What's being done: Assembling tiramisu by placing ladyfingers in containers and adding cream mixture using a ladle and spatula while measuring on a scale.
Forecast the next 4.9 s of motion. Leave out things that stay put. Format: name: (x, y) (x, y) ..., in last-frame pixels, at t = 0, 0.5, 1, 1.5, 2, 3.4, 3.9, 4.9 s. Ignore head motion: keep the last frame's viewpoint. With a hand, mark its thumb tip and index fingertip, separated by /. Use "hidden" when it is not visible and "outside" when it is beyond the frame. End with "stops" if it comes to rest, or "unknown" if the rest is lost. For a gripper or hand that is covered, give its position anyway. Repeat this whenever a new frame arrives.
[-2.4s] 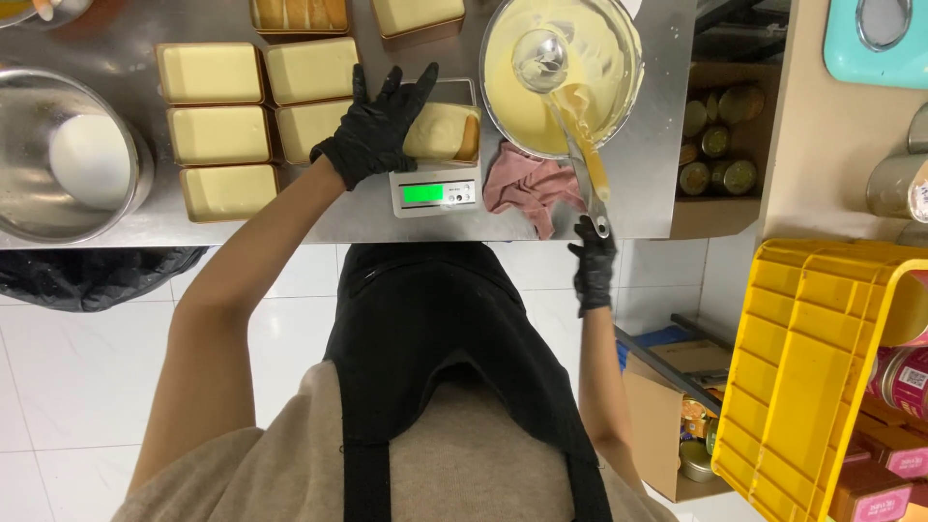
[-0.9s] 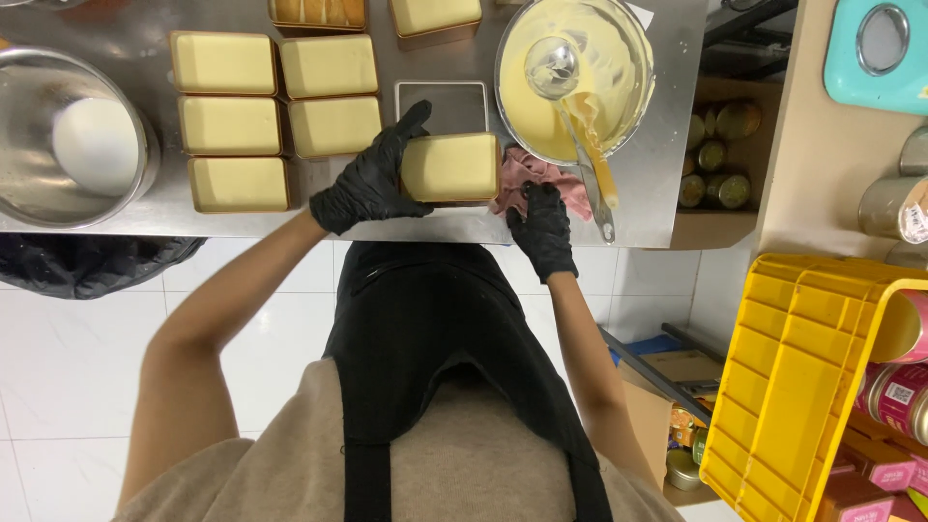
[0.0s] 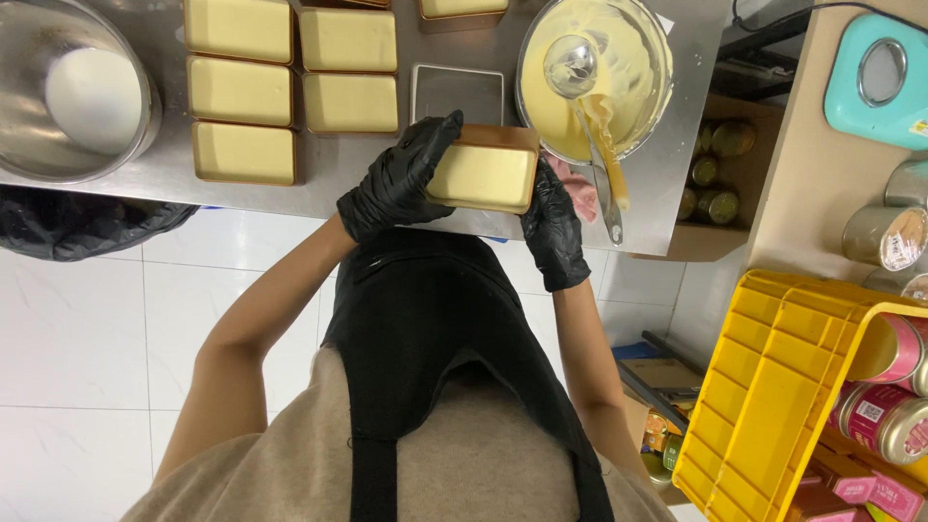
rectangular gold tin with cream: (483, 171) (362, 199) (345, 193) (337, 199) outside outside stops
rectangular gold tin with ladyfingers: hidden hidden hidden hidden hidden outside outside (470, 121)
pink cloth: (577, 191) (577, 191) (577, 191) (515, 188) (525, 191) (538, 189) (539, 191) (553, 196)
left hand: (450, 206)/(454, 117) (361, 242)/(332, 161) (357, 233)/(304, 165) (339, 237)/(299, 159) (201, 24)/outside outside outside outside
right hand: (545, 178)/(536, 158) (429, 224)/(419, 197) (471, 207)/(454, 194) (518, 197)/(529, 168) (516, 202)/(534, 170) (513, 209)/(536, 178) stops

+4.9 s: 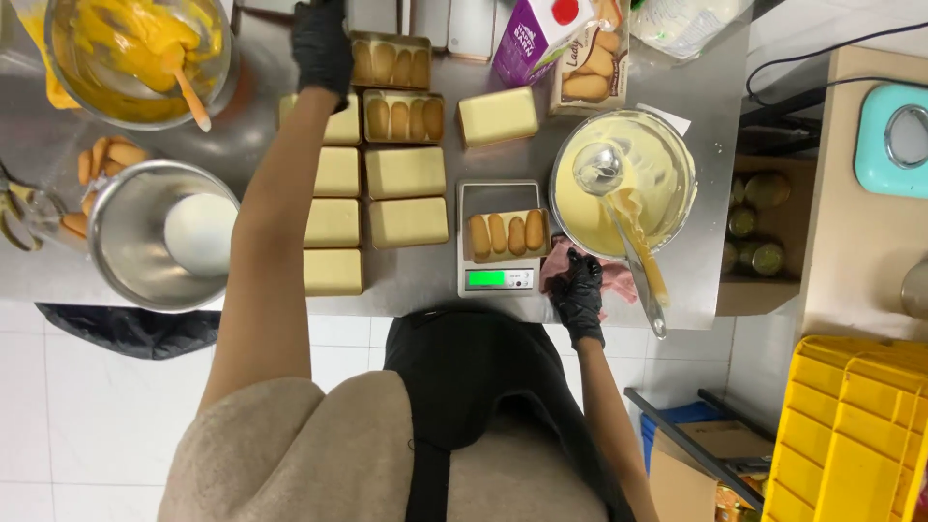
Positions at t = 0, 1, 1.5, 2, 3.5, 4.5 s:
steel ladle: (619, 226) (619, 226) (619, 226) (619, 226) (555, 177) (561, 195)
yellow silicone spatula: (642, 246) (642, 246) (642, 246) (642, 246) (634, 206) (682, 213)
pink cloth: (587, 270) (590, 268) (586, 267) (590, 271) (567, 240) (567, 240)
left hand: (334, 25)/outside outside outside outside (541, 220)/(533, 223) (529, 210)/(525, 228)
right hand: (549, 281)/(569, 251) (544, 280)/(567, 249) (543, 278)/(568, 247) (546, 282)/(570, 252) (649, 233)/(626, 234) (687, 278)/(671, 262)

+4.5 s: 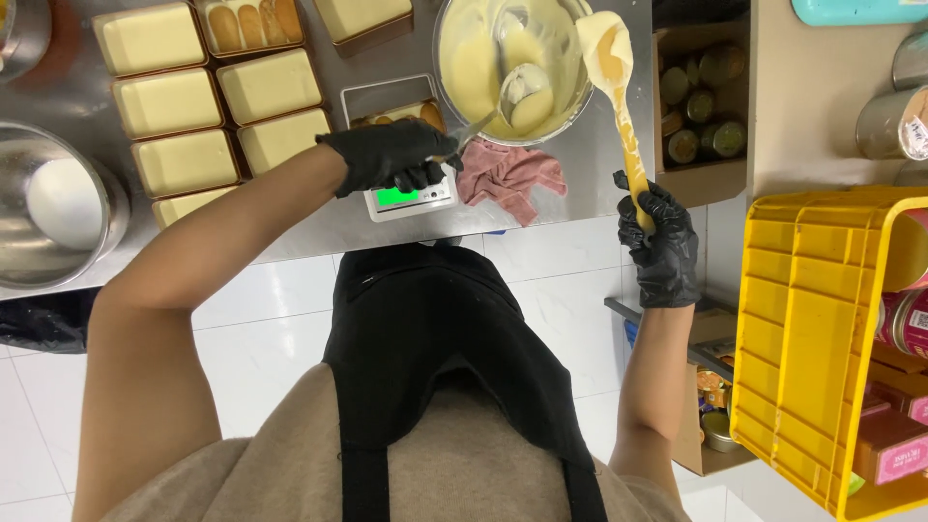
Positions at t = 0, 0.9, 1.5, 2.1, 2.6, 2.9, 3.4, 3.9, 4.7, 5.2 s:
steel ladle: (483, 125) (491, 109) (504, 124) (466, 90) (475, 77) (470, 85) (411, 116) (344, 180) (367, 184) (367, 183)
yellow silicone spatula: (624, 119) (632, 133) (657, 110) (611, 96) (583, 126) (586, 152) (615, 126) (487, 104) (466, 117) (465, 120)
left hand: (451, 151)/(453, 173) (470, 152)/(465, 171) (448, 146)/(471, 170) (394, 125)/(419, 166) (418, 109)/(441, 143) (418, 109)/(430, 142) (340, 172)/(370, 201) (295, 279)/(305, 271) (321, 299)/(307, 263) (327, 303)/(312, 259)
right hand: (643, 196)/(625, 179) (649, 208)/(627, 189) (667, 196)/(648, 174) (640, 157)/(635, 135) (622, 195)/(618, 164) (630, 229)/(626, 184) (651, 210)/(651, 176) (562, 158)/(543, 126) (557, 151)/(514, 119) (560, 153)/(517, 121)

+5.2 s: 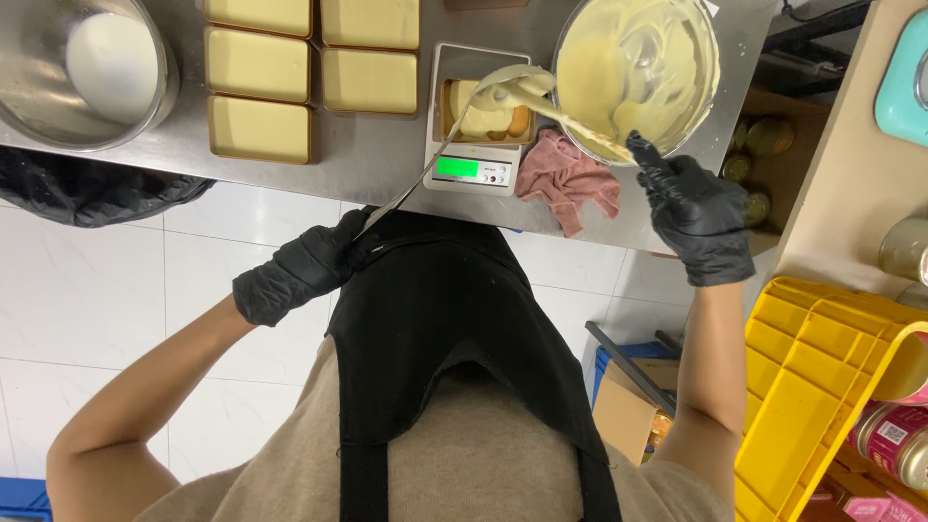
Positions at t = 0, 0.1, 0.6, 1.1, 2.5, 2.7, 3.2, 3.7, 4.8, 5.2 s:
steel ladle: (441, 148) (440, 144) (443, 142) (447, 147) (457, 141) (461, 131) (583, 71) (617, 109) (386, 138) (392, 129)
yellow silicone spatula: (570, 122) (550, 131) (569, 126) (557, 138) (533, 162) (542, 164) (545, 187) (552, 179) (532, 135) (547, 139)
left hand: (365, 255)/(364, 206) (359, 251)/(360, 205) (361, 255)/(362, 208) (373, 254)/(370, 206) (381, 251)/(385, 208) (386, 242)/(387, 200) (541, 132)/(536, 126) (578, 104)/(569, 142) (318, 209)/(327, 210) (323, 200)/(332, 201)
right hand: (661, 188)/(637, 144) (649, 192)/(623, 147) (656, 204)/(628, 162) (629, 206)/(619, 182) (589, 227)/(584, 207) (588, 234)/(586, 216) (570, 235)/(573, 214) (585, 257)/(589, 229) (605, 202)/(598, 175) (618, 210)/(613, 189)

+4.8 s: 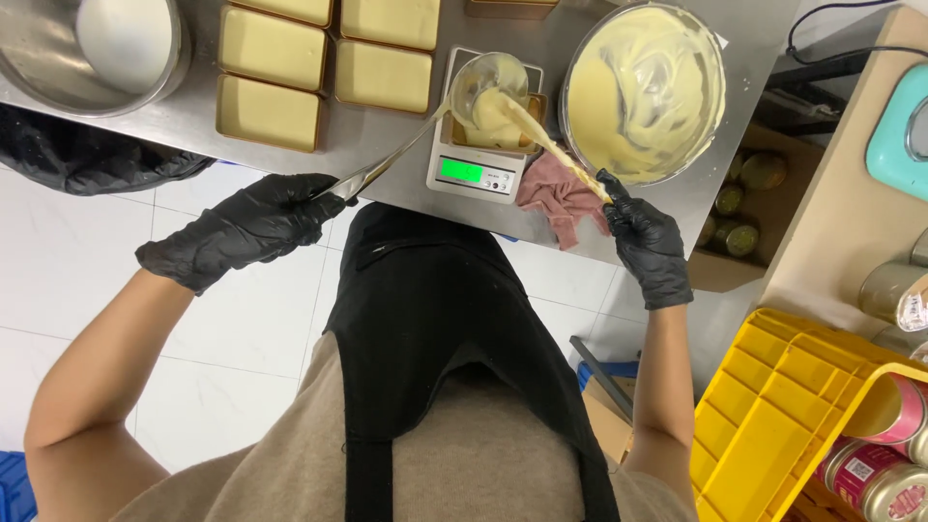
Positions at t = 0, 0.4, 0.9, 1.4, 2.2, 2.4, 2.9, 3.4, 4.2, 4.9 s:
steel ladle: (416, 136) (421, 129) (424, 131) (426, 131) (433, 132) (436, 139) (433, 122) (446, 118) (618, 142) (613, 161)
yellow silicone spatula: (551, 146) (564, 151) (566, 144) (555, 158) (562, 145) (582, 127) (567, 151) (577, 157) (652, 152) (631, 144)
pink cloth: (561, 194) (561, 194) (561, 194) (561, 194) (561, 194) (561, 194) (561, 194) (561, 194) (561, 194) (557, 176)
left hand: (343, 200)/(348, 202) (349, 192)/(354, 194) (353, 192)/(356, 199) (356, 199)/(362, 197) (359, 208)/(364, 194) (356, 213)/(369, 193) (354, 202)/(362, 189) (354, 191)/(366, 195) (610, 224)/(620, 200) (478, 155)/(521, 57)
right hand: (616, 217)/(612, 191) (627, 226)/(624, 205) (626, 219)/(623, 182) (624, 226)/(614, 194) (618, 205)/(615, 173) (641, 202)/(635, 173) (638, 208)/(636, 196) (629, 222)/(620, 190) (672, 204)/(687, 182) (550, 192)/(560, 188)

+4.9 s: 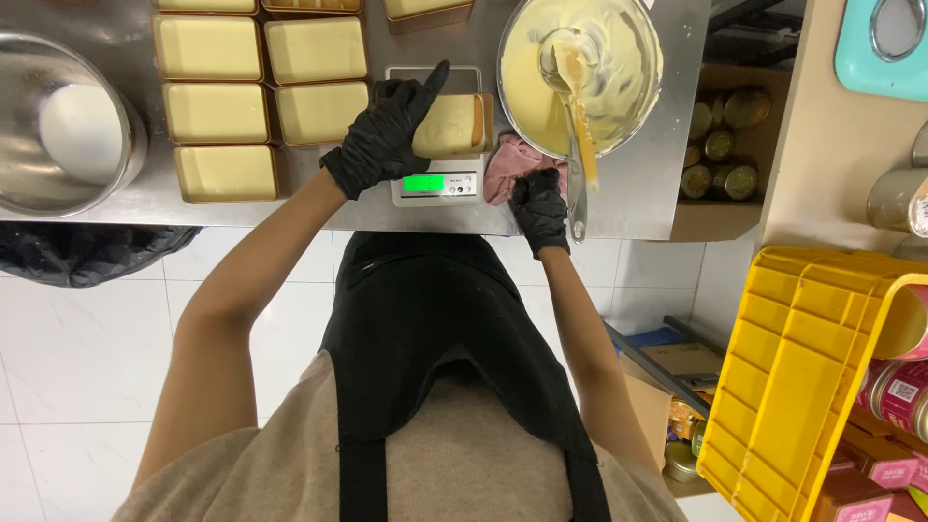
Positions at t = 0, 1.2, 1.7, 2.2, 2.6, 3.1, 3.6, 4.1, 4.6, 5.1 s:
rectangular gold tin with ladyfingers: (450, 125) (471, 154) (479, 164) (335, 220) (321, 225) (323, 220) (321, 182) stops
rectangular gold tin with ladyfingers: hidden hidden hidden hidden hidden hidden hidden outside outside (445, 137)
pink cloth: (519, 165) (498, 201) (498, 201) (498, 201) (498, 201) (498, 201) (502, 187) (523, 187) stops
left hand: (427, 164)/(439, 62) (460, 194)/(419, 109) (466, 210)/(428, 109) (368, 256)/(286, 196) (354, 258)/(282, 210) (342, 251)/(294, 187) (321, 174)/(326, 102) outside outside (405, 147)/(400, 151)
right hand: (517, 182)/(526, 176) (486, 198)/(560, 104) (500, 204)/(570, 113) (418, 227)/(425, 155) (434, 220)/(438, 153) (464, 209)/(479, 159) (488, 220)/(510, 173) (520, 249)/(549, 212) (533, 252)/(557, 218) (604, 203)/(572, 205)

